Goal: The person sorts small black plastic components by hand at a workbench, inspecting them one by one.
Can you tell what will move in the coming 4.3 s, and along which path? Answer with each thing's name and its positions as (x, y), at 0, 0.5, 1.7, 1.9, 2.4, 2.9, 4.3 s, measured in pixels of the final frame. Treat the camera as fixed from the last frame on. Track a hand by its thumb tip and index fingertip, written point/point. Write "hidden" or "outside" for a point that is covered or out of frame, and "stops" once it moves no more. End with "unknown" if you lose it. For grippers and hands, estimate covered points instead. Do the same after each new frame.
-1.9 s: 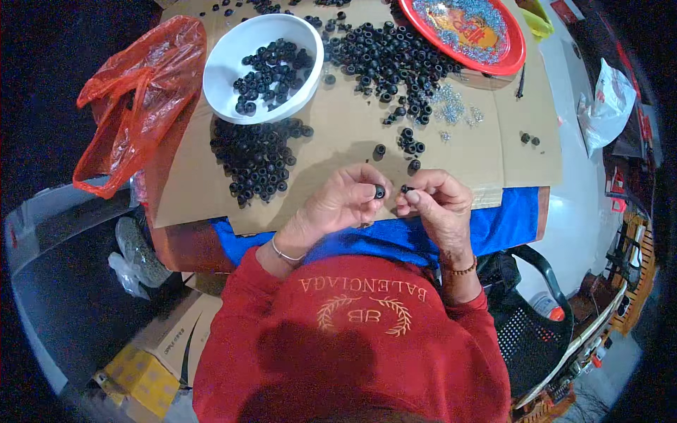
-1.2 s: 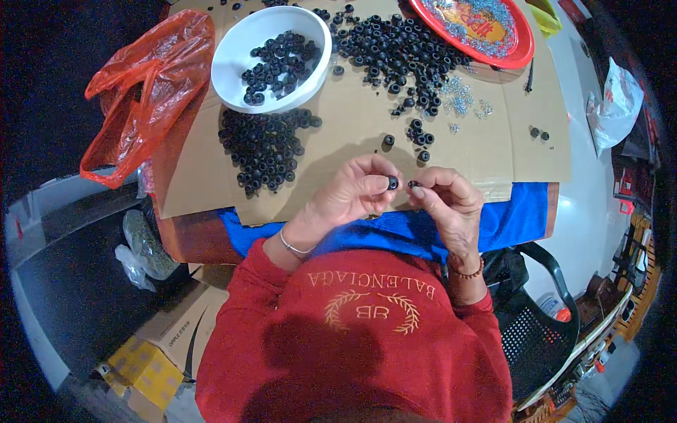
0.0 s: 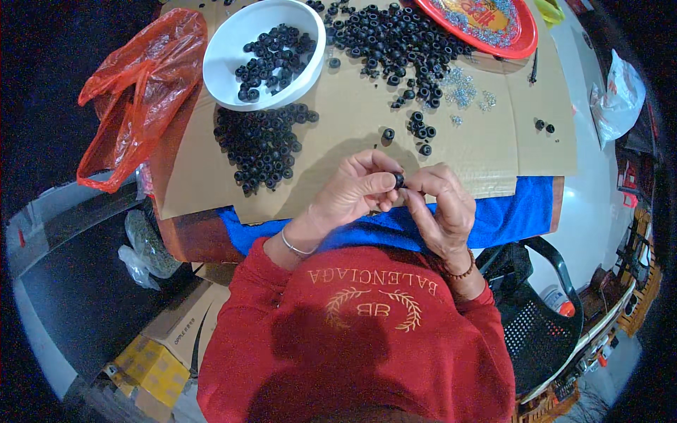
round black plastic cap: (398, 181) (399, 185) (392, 188) (379, 177) (267, 82) (323, 120) hidden
left hand: (386, 177)/(393, 169) (387, 179)/(394, 167) (389, 187)/(397, 190) (369, 176)/(379, 171) (266, 89)/(260, 73) (314, 129)/(330, 107) (267, 82)/(256, 66)
right hand: (409, 189)/(415, 184) (408, 199)/(411, 187) (394, 198)/(393, 186) (451, 154)/(451, 138) (459, 129)/(459, 121) (461, 129)/(460, 119) (472, 131)/(471, 119)

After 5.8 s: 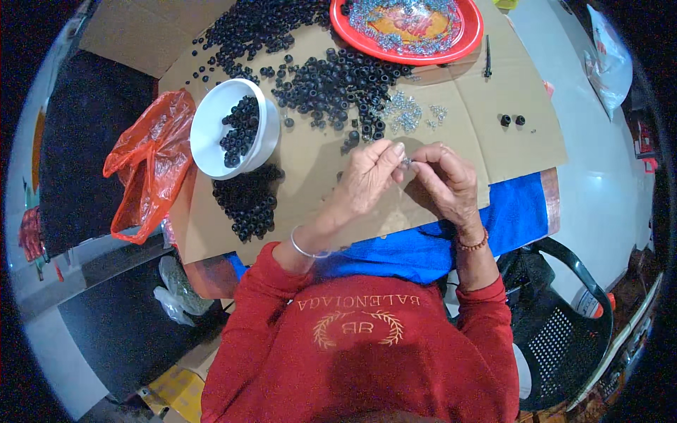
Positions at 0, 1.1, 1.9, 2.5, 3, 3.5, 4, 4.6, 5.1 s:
small tangled metal springs: (407, 163) (417, 158) (419, 153) (422, 154) (425, 150) (426, 152) (430, 151) stops
left hand: (401, 152)/(402, 167) (416, 165)/(411, 161) (415, 154)/(408, 152) (411, 161)/(414, 150) (413, 154)/(411, 150) (418, 156)/(416, 152) (424, 157)/(420, 150) (431, 156)/(426, 152) (426, 143)/(424, 154)
right hand: (420, 166)/(419, 162) (426, 163)/(421, 161) (427, 158)/(426, 155) (427, 160)/(424, 156) (429, 157)/(425, 153) (434, 159)/(434, 159) (437, 158)/(433, 156) (437, 158)/(434, 154) (438, 157)/(441, 154)

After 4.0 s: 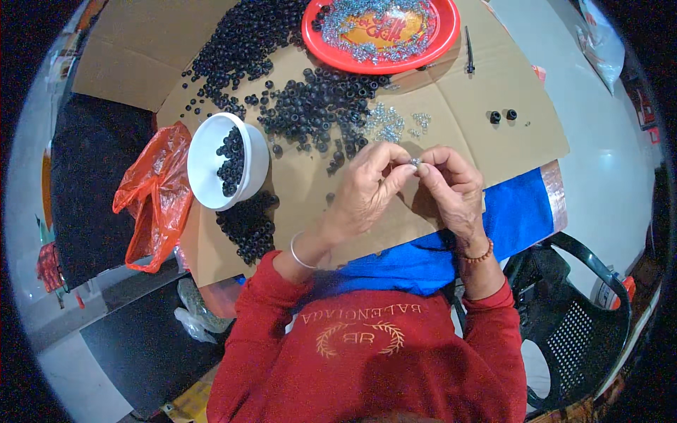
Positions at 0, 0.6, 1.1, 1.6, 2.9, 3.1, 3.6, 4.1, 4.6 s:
small tangled metal springs: (415, 162) (414, 161) (415, 160) (418, 156) (409, 169) (405, 173) (405, 173) (410, 166) (409, 169)
left hand: (409, 170)/(404, 162) (414, 168)/(408, 164) (408, 155)/(409, 165) (412, 160)/(407, 158) (397, 152)/(401, 178) (396, 157)/(397, 182) (395, 161)/(398, 177) (400, 165)/(405, 170) (399, 170)/(400, 162)
right hand: (423, 168)/(419, 166) (423, 168)/(420, 164) (424, 167)/(426, 164) (424, 163)/(422, 157) (416, 178)/(416, 171) (414, 182)/(413, 176) (415, 182)/(410, 174) (416, 174)/(417, 168) (413, 175)/(413, 173)

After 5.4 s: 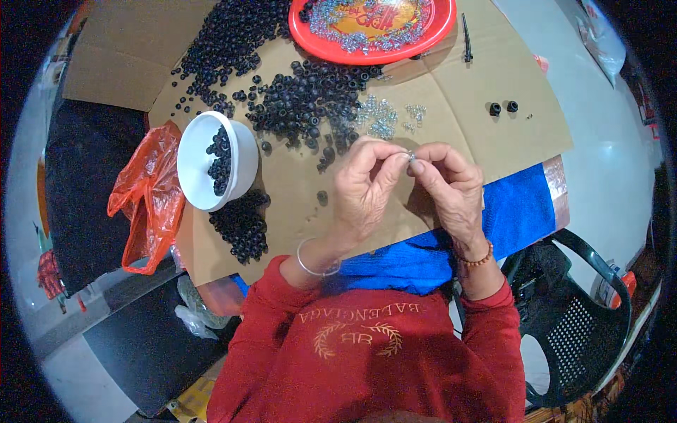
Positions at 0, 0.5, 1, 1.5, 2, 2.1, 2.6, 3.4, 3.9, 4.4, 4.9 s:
small tangled metal springs: (410, 154) (408, 155) (409, 156) (412, 158) (412, 159) (408, 159) (410, 163) (398, 177) (403, 180) (402, 174) (404, 167)
left hand: (403, 159)/(399, 155) (395, 153)/(402, 157) (403, 161)/(402, 159) (404, 164)/(403, 157) (400, 162)/(403, 155) (398, 163)/(402, 158) (399, 166)/(397, 155) (394, 163)/(391, 190) (390, 162)/(398, 191) (387, 166)/(403, 187) (391, 164)/(405, 168)
right hand: (416, 165)/(411, 163) (412, 165)/(417, 158) (417, 165)/(421, 160) (420, 163)/(415, 164) (415, 170)/(416, 162) (415, 170)/(417, 160) (418, 168)/(414, 163) (408, 178)/(404, 176) (413, 182)/(409, 183) (409, 179)/(413, 176) (408, 175)/(413, 171)

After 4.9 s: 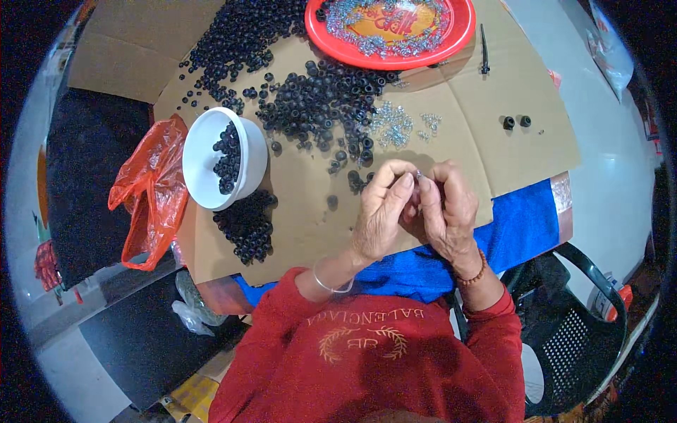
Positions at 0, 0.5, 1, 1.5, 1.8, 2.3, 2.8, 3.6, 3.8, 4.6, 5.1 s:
round black plastic cap: (332, 202) (332, 202) (332, 202) (332, 202) (332, 202) (332, 202) (332, 202) (339, 217) (339, 222) (364, 257) (352, 234)
left hand: (404, 173)/(417, 177) (411, 178)/(417, 172) (397, 162)/(406, 169) (402, 173)/(403, 169) (394, 171)/(391, 162) (332, 175)/(330, 164) (326, 207)/(318, 193) (328, 223)/(334, 206) (327, 228)/(333, 209) (351, 258)/(362, 248) (341, 236)/(350, 224)
right hand: (420, 185)/(425, 181) (430, 176)/(425, 179) (412, 198)/(420, 188) (416, 182)/(422, 181) (425, 177)/(429, 176) (421, 179)/(421, 175) (424, 171)/(423, 167) (412, 191)/(411, 188) (375, 237)/(376, 236) (368, 261)/(377, 251) (373, 156)/(368, 151)

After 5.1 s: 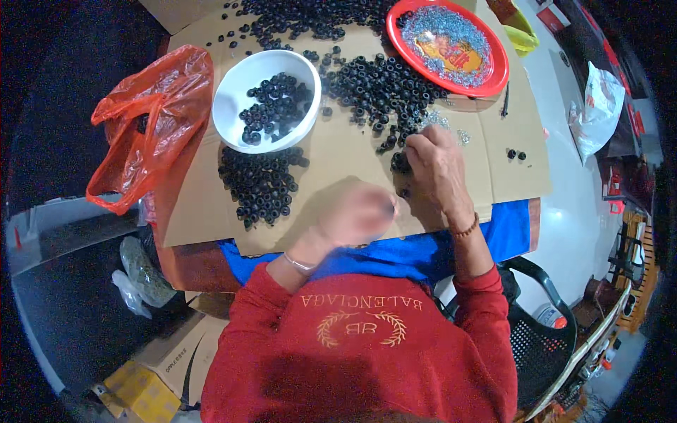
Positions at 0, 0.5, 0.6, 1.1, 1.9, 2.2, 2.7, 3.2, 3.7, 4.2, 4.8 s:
round black plastic cap: (388, 209) (392, 219) (393, 219) (391, 218) (380, 210) (379, 210) (378, 210) (390, 211) (393, 215) (394, 214) (395, 244)
small black plastic insert: hidden hidden hidden (408, 167) (417, 210) (418, 213) (413, 213) (409, 215) (400, 220) (398, 217) hidden
left hand: (379, 209)/(388, 199) (384, 216)/(393, 210) (385, 216)/(393, 211) (383, 217)/(390, 210) (371, 207)/(379, 200) (370, 206)/(379, 199) (372, 206)/(379, 200) (380, 210)/(386, 201) (381, 213)/(388, 204) (382, 213)/(387, 203) (389, 242)/(394, 236)
right hand: (413, 149)/(412, 144) (401, 157)/(397, 148) (397, 152)/(391, 143) (407, 175)/(409, 167) (419, 215)/(415, 201) (420, 219)/(417, 202) (413, 219)/(414, 207) (412, 221)/(413, 211) (406, 226)/(410, 221) (404, 222)/(408, 218) (398, 256)/(397, 239)

